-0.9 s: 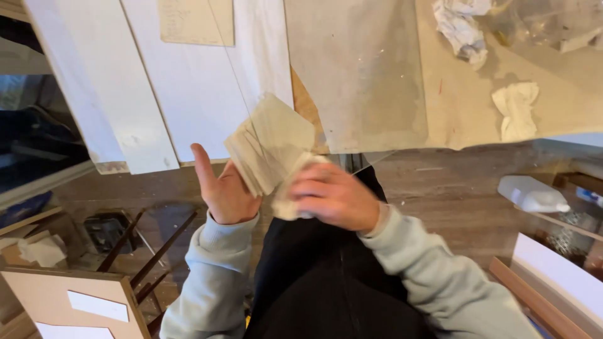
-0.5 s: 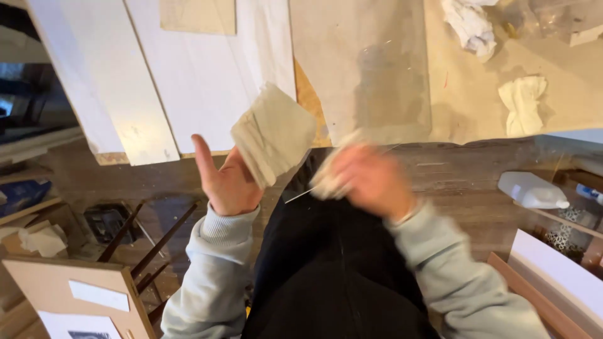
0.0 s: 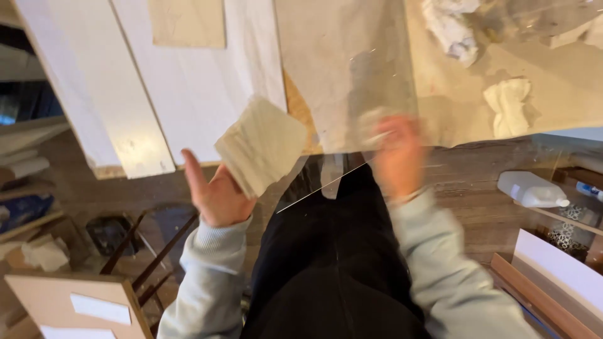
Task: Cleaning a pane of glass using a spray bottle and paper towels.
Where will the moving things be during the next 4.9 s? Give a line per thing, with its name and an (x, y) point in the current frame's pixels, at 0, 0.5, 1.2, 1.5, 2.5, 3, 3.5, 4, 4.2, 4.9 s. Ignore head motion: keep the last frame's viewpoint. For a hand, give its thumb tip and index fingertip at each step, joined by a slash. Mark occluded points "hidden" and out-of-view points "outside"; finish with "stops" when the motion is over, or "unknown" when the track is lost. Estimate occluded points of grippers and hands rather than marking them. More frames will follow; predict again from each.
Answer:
clear glass pane: (322, 94) (321, 95) (306, 94) (303, 104) (364, 117) (368, 122) (394, 168) (490, 223) (470, 214) (424, 244)
folded paper towel pad: (261, 144) (249, 149) (247, 156) (252, 174) (304, 183) (314, 186) (337, 247) (477, 206) (466, 192) (423, 181)
small crumpled paper towel: (379, 127) (294, 174) (311, 44) (255, 117) (548, 104) (569, 76) (570, 81) (587, 93) stops
left hand: (177, 158)/(248, 131) (168, 164)/(242, 134) (174, 171)/(235, 145) (204, 175)/(244, 150) (271, 198)/(280, 172) (306, 192)/(292, 172) (346, 246)/(320, 215) (444, 231)/(479, 237) (431, 210)/(453, 217) (346, 216)/(422, 207)
right hand: (345, 155)/(344, 154) (336, 157)/(327, 148) (334, 52)/(325, 31) (293, 119)/(274, 103) (597, 120)/(594, 108) (594, 110)/(600, 95) outside outside (562, 212)/(589, 201) (408, 289)/(472, 274)

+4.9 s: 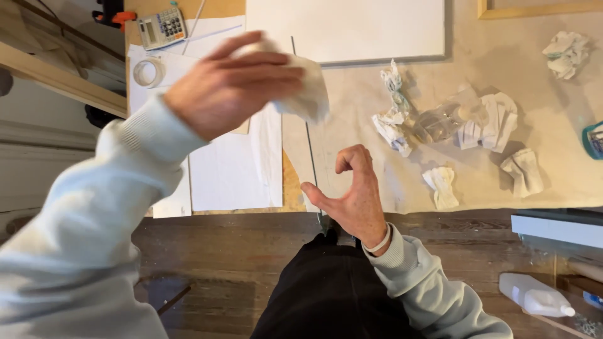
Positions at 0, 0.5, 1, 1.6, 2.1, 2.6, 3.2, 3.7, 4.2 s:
clear glass pane: (313, 146) (300, 127) (294, 125) (292, 127) (292, 128) (284, 128) (285, 127) (289, 122) (297, 119)
folded paper towel pad: (297, 87) (232, 177) (230, 195) (233, 206) (236, 200) (226, 182) (256, 170) (263, 131) (283, 116)
left hand: (269, 104)/(296, 96) (209, 176)/(231, 156) (209, 199)/(229, 172) (233, 200)/(234, 178) (226, 194)/(236, 176) (211, 179)/(225, 172) (248, 165)/(257, 163) (263, 159)/(268, 157) (283, 145)/(292, 135)
right hand: (308, 187)/(340, 170) (311, 172)/(333, 159) (309, 165)/(332, 155) (309, 165)/(330, 156) (307, 166)/(326, 157) (301, 165)/(322, 158) (300, 169)/(320, 158) (303, 166)/(323, 155) (295, 165)/(320, 154)

